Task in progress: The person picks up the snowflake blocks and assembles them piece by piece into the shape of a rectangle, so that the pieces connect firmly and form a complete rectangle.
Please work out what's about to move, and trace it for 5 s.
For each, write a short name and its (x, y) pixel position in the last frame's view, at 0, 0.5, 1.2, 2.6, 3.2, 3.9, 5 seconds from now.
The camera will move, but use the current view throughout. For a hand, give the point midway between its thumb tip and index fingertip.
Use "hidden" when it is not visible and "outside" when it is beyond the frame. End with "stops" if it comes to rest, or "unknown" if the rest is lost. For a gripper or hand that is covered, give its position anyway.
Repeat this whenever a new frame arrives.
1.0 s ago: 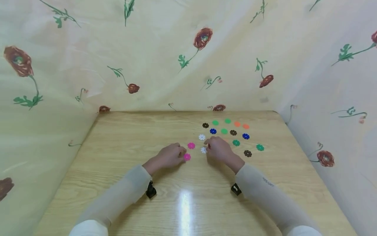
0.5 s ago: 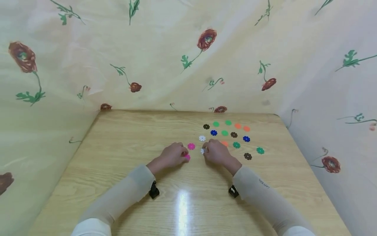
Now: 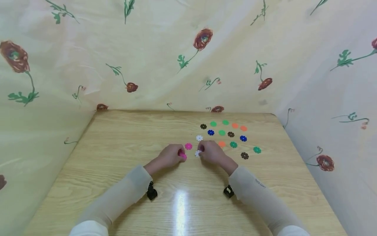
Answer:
pink snowflake block: (183, 157) (185, 153) (185, 154) (191, 160) (189, 160) (188, 157) (193, 163)
white snowflake block: (198, 153) (194, 151) (192, 152) (192, 155) (189, 153) (188, 151) (193, 156)
brown snowflake block: hidden (225, 157) (225, 157) (225, 157) (223, 157) (218, 160) (194, 149)
left hand: (191, 158) (192, 154) (192, 154) (199, 161) (197, 162) (196, 158) (200, 163)
right hand: (204, 153) (200, 153) (199, 154) (197, 153) (230, 156) (226, 161) (201, 147)

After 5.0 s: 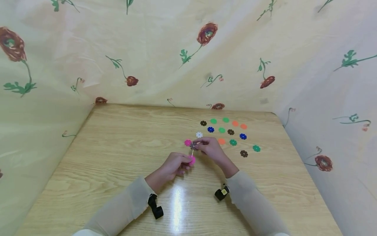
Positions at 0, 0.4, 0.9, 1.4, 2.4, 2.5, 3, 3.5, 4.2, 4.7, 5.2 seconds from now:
pink snowflake block: (193, 161) (191, 161) (192, 161) (190, 161) (189, 161) (189, 162) (190, 165) (190, 165) (189, 167) stops
white snowflake block: (193, 153) (192, 153) (193, 154) (191, 154) (191, 154) (191, 155) (190, 158) (190, 159) (189, 160) stops
brown snowflake block: (194, 146) (193, 147) (194, 147) (192, 148) (191, 150) (191, 151) (190, 153) (191, 154) (190, 156) (190, 157) (190, 159)
pink snowflake block: hidden hidden hidden hidden hidden hidden hidden (214, 150) (192, 149) (190, 151) (190, 152)
left hand: (200, 160) (199, 161) (200, 161) (198, 161) (195, 159) (194, 156) (197, 154) (196, 156) stops
right hand: (201, 144) (201, 144) (200, 145) (199, 146) (198, 148) (198, 149) (210, 144) (219, 152) (198, 150) stops

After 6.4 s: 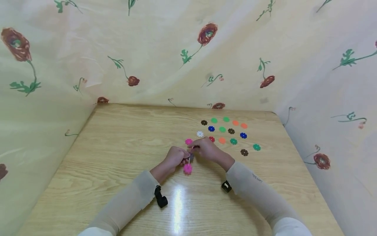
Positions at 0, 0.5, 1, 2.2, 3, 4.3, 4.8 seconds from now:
orange snowflake block: (222, 140) (221, 140) (215, 139) (191, 145) (190, 145) stops
right hand: (197, 148) (228, 139) (221, 138) (197, 142) (197, 143) (198, 145) (197, 146)

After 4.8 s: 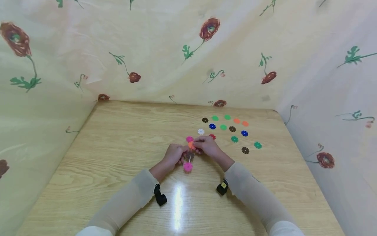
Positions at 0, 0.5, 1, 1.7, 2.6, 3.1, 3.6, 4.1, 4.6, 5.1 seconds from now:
red snowflake block: (213, 137) (211, 138) (209, 139) (195, 144) (192, 143) stops
dark green snowflake block: (234, 139) (234, 139) (234, 139) (234, 139) (234, 139) (234, 139) (231, 139) (227, 138) (198, 138) (193, 137)
right hand: (198, 144) (209, 136) (216, 140) (201, 144) (198, 143) (199, 140) (238, 136) (232, 139) (205, 137) (200, 135)

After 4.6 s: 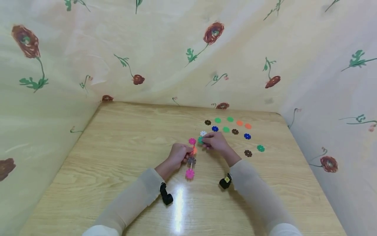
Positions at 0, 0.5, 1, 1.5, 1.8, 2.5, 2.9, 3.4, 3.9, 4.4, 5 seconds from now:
right hand: (208, 140) (202, 137) (202, 138) (201, 138) (201, 139) (201, 140) (201, 139) (201, 139) (200, 139) (230, 141) (255, 154)

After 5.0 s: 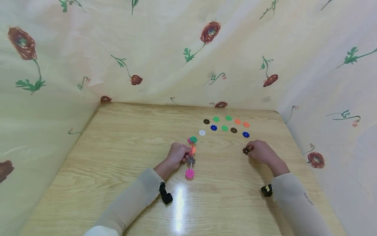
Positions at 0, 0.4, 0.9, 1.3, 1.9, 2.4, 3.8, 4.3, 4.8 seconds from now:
pink snowflake block: (190, 174) (190, 174) (194, 175) (193, 179) (191, 179) (192, 180) (193, 182) stops
white snowflake block: (191, 167) (191, 167) (194, 169) (194, 172) stops
brown snowflake block: (191, 161) (191, 161) (194, 163) (194, 167) stops
dark green snowflake block: (193, 140) (194, 140) (194, 140) (194, 146) (195, 146) (194, 146) stops
brown snowflake block: (246, 151) (238, 151) (212, 147) (209, 143) (207, 143) (202, 145) (198, 145) stops
right hand: (253, 152) (246, 151) (219, 147) (216, 145) (213, 144) (208, 146) (204, 148) (252, 137) (258, 145)

